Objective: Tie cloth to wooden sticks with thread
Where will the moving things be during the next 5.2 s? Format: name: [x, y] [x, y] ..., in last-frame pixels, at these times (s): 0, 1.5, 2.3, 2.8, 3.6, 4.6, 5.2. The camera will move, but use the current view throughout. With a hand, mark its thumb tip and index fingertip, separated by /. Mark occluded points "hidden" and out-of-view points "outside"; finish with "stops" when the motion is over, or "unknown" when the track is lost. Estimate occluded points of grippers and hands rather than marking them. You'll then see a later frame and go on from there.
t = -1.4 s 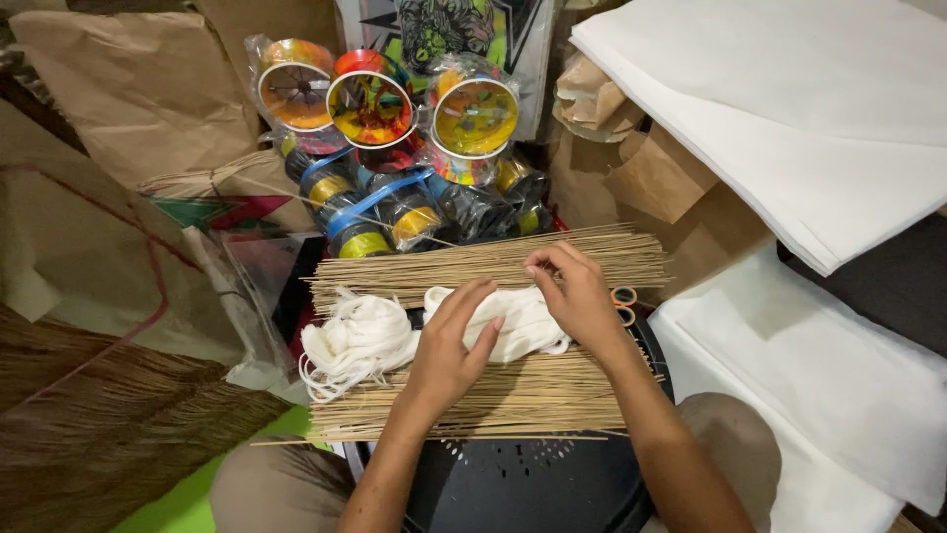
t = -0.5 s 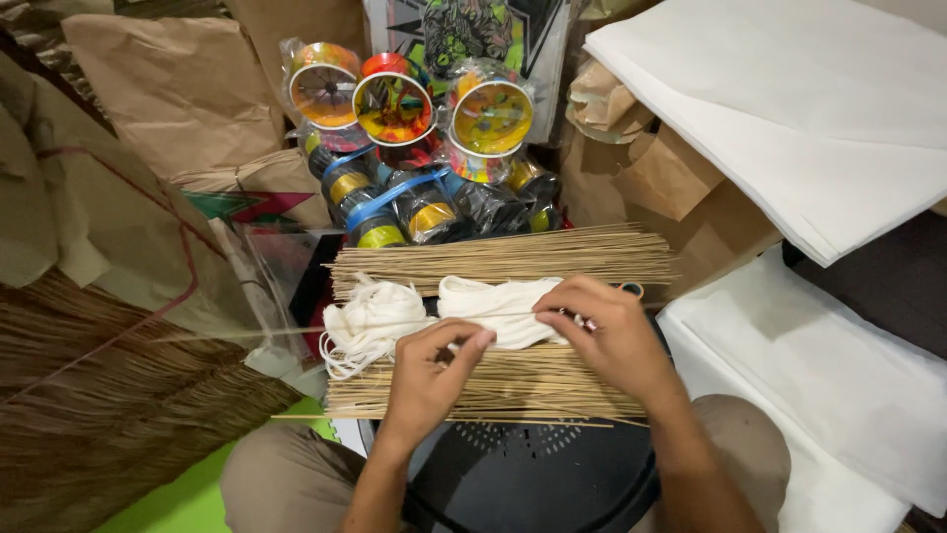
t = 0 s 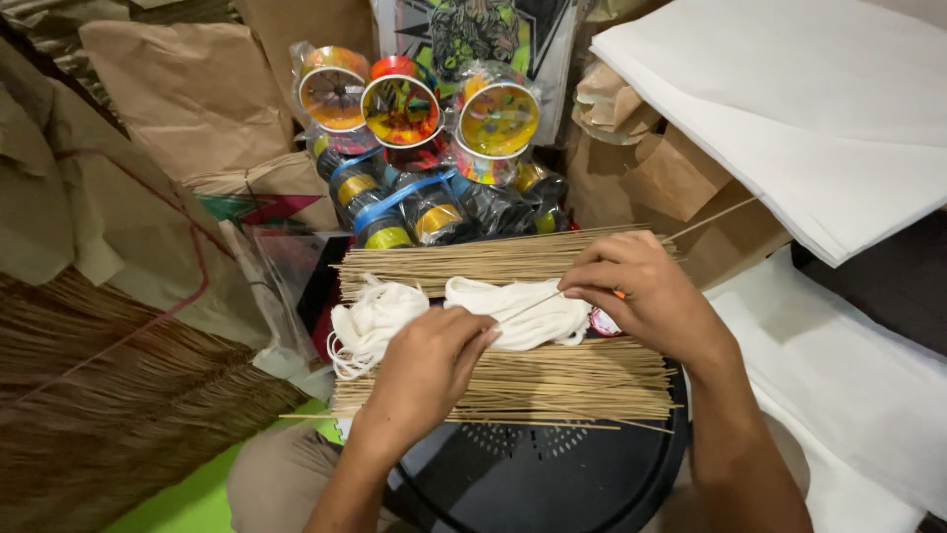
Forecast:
long thin bamboo stick: [555, 295] [471, 322] [455, 331] stops
left hand: [499, 333]/[494, 333] [485, 324]/[492, 329] [445, 335]/[448, 328] [444, 337]/[447, 331] [443, 340]/[447, 333] [423, 343]/[429, 333] [404, 348]/[408, 337]
right hand: [568, 297]/[560, 294] [581, 328]/[572, 323] [532, 391]/[538, 390] [535, 418]/[538, 412] [518, 405]/[524, 408] [552, 365]/[556, 373] [559, 358]/[551, 357]

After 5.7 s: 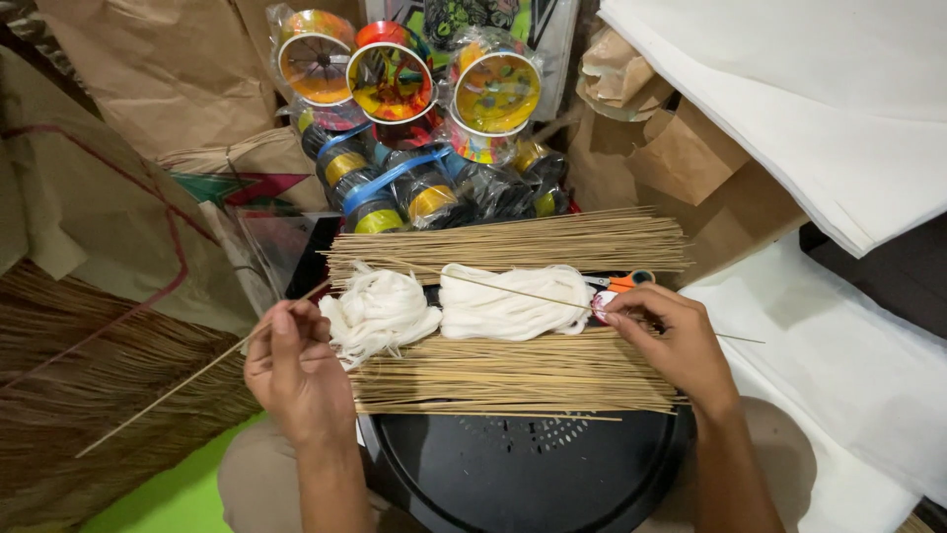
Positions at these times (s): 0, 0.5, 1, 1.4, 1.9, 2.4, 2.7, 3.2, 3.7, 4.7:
long thin bamboo stick: [352, 265] [405, 271] [494, 295] [491, 286] [486, 267] [491, 263] [494, 273] [496, 279] [496, 280] [479, 292]
thin bamboo stick: [580, 306] [573, 332] [503, 331] [506, 338] [506, 342] [500, 338] [501, 340] [514, 331] stops
left hand: [283, 318]/[285, 309] [352, 297]/[354, 286] [451, 315]/[456, 302] [465, 303]/[465, 291] [470, 281]/[462, 272] [472, 276]/[461, 271] [482, 284]/[471, 277] [487, 287]/[478, 280] [483, 290]/[470, 290] [494, 298]/[481, 296]
right hand: [610, 317]/[605, 310] [587, 348]/[586, 339] [526, 371]/[513, 360] [517, 377]/[510, 372] [514, 382]/[507, 375] [509, 384]/[498, 377] [494, 361]/[491, 331] [507, 312]/[503, 311] [501, 310]/[498, 303] [504, 317]/[509, 312]

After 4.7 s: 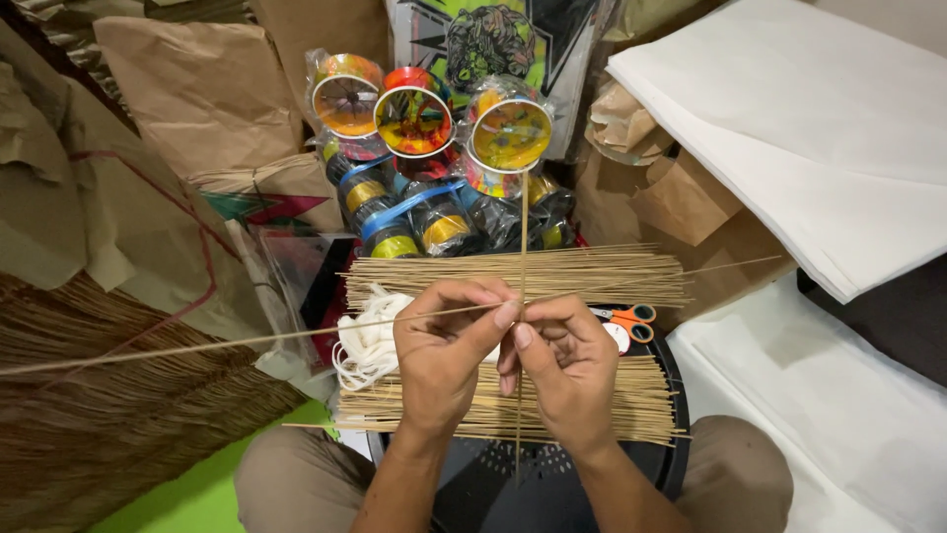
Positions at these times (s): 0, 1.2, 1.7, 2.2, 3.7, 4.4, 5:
long thin bamboo stick: [496, 305] [516, 313] [514, 314] [518, 309] [520, 290] [508, 301] [506, 325]
thin bamboo stick: [521, 343] [533, 344] [534, 347] [528, 344] [518, 361] [505, 377] [509, 393]
left hand: [509, 312]/[497, 309] [522, 321]/[506, 314] [531, 322]/[506, 313] [526, 317]/[501, 313] [524, 290]/[512, 285] [512, 303]/[499, 298] [511, 325]/[501, 322]
right hand: [517, 330]/[522, 326] [534, 328]/[538, 334] [536, 332]/[540, 339] [530, 335]/[528, 322] [542, 291]/[526, 289] [523, 306]/[513, 300] [523, 327]/[512, 325]

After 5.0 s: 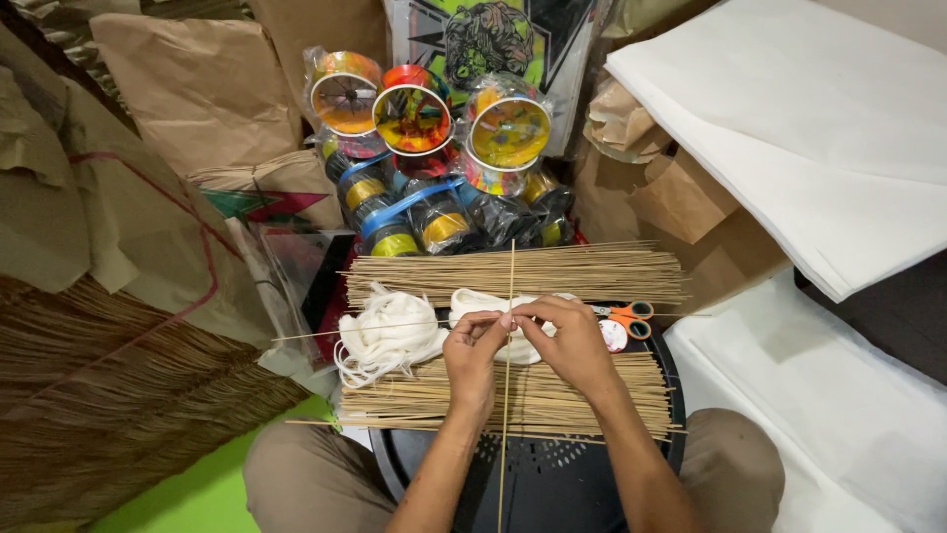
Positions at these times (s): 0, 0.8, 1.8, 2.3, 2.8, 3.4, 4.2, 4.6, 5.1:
thin bamboo stick: [506, 385] [506, 384] [510, 383] [510, 383] [510, 384] [510, 385] [516, 377] [527, 369] [524, 368]
left hand: [508, 316]/[498, 314] [507, 319]/[498, 315] [504, 320]/[501, 315] [510, 322]/[500, 316] [510, 323]/[500, 318] [516, 322]/[503, 315] [514, 323]/[508, 320] [525, 316]/[520, 311] [524, 315]/[517, 311]
right hand: [520, 318]/[509, 316] [518, 321]/[509, 316] [516, 313]/[508, 307] [517, 314]/[507, 308] [517, 314]/[509, 307] [520, 313]/[510, 306] [524, 315]/[517, 304] [541, 305]/[530, 297] [538, 303]/[528, 298]

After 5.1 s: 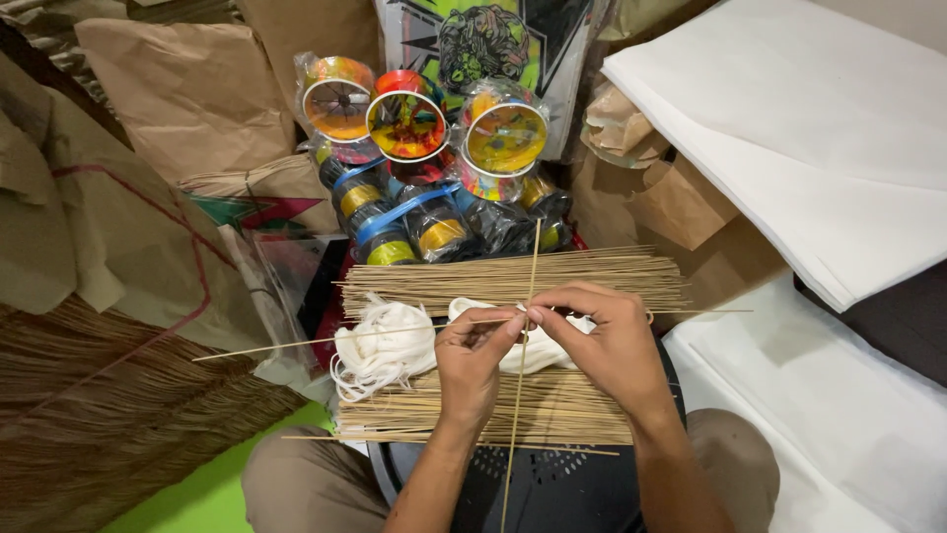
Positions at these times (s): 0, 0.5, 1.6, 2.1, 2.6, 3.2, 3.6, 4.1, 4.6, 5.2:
long thin bamboo stick: [511, 320] [511, 325] [518, 277] [519, 272] [518, 318] [513, 351] stops
thin bamboo stick: [521, 376] [521, 380] [528, 335] [530, 316] [532, 353] [531, 379] stops
left hand: [520, 322]/[513, 317] [530, 329]/[513, 320] [541, 284]/[525, 269] [543, 279]/[526, 263] [539, 324]/[526, 311] [538, 364]/[525, 350] [538, 362]/[525, 349] [539, 364]/[532, 356] stops
right hand: [534, 311]/[524, 306] [533, 316]/[520, 311] [542, 264]/[536, 263] [542, 259]/[536, 262] [543, 310]/[536, 303] [540, 348]/[530, 341] [539, 352]/[529, 343] stops

